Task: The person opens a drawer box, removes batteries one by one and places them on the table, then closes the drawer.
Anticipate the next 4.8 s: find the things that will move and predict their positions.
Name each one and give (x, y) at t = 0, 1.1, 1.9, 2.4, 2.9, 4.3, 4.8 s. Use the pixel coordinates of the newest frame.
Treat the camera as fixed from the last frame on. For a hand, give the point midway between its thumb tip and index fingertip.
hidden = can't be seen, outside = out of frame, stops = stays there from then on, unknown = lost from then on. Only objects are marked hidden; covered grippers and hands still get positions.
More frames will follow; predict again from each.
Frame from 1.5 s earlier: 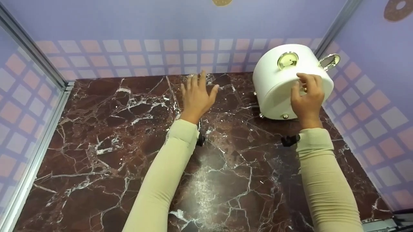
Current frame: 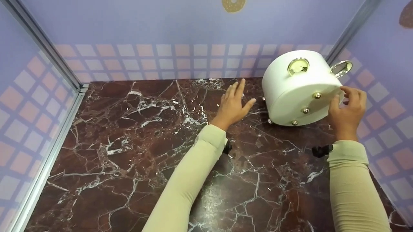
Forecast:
white round drawer box with gold ears: (301, 87) (301, 87) (303, 86) (302, 86) (302, 86) (269, 84) (250, 84)
white drawer with gold knob: (314, 95) (314, 95) (314, 94) (313, 94) (313, 94) (277, 91) (257, 92)
left hand: (247, 86) (269, 89) (279, 88) (281, 88) (280, 87) (246, 86) (226, 87)
right hand: (337, 89) (338, 92) (325, 97) (321, 97) (323, 98) (297, 92) (280, 92)

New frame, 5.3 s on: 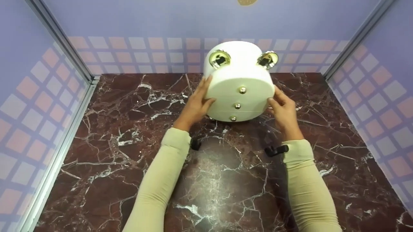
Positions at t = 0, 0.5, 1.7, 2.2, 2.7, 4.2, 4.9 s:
white round drawer box with gold ears: (238, 81) (224, 80) (223, 77) (222, 76) (225, 74) stops
white drawer with gold knob: (242, 90) (224, 91) stops
left hand: (211, 85) (194, 87) (195, 88) stops
right hand: (267, 90) (254, 92) (253, 92) (252, 93) (256, 93) (228, 89) (222, 88)

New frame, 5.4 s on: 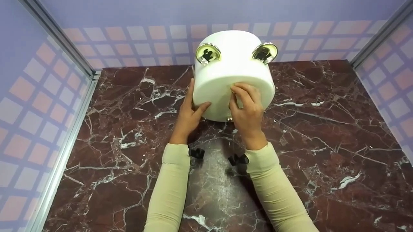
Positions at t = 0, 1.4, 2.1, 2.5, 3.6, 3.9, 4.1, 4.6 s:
white drawer with gold knob: (234, 87) (234, 93) (235, 101) (235, 104) (236, 110) stops
right hand: (229, 87) (230, 98) (230, 108) (231, 113) (232, 125) stops

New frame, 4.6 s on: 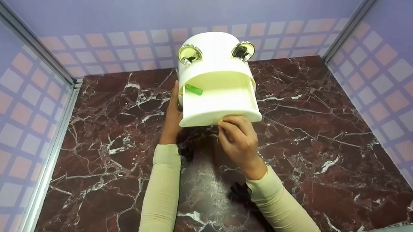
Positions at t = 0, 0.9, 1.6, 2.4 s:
right hand: (217, 122) (236, 105) (241, 83) (234, 94)

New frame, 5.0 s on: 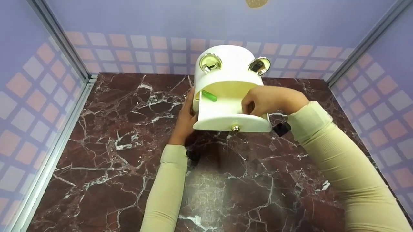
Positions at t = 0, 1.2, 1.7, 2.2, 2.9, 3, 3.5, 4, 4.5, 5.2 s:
blue and black battery: hidden (248, 109) (249, 109) (253, 103) (267, 93) (270, 93) (278, 93) (283, 94) (280, 98) (281, 99)
right hand: (247, 117) (246, 110) (245, 110) (245, 104) (261, 91) (263, 91) (274, 90) (279, 90) (276, 94) (279, 96)

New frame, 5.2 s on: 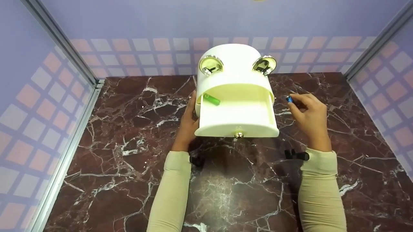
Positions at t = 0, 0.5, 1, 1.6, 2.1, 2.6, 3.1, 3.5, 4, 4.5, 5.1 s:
blue and black battery: (290, 100) (288, 100) (285, 101) (281, 105) (277, 110) hidden hidden hidden hidden hidden hidden
right hand: (288, 97) (285, 97) (281, 98) (278, 102) (275, 107) (269, 111) (268, 114) (268, 115) (268, 115) (268, 115) (269, 110)

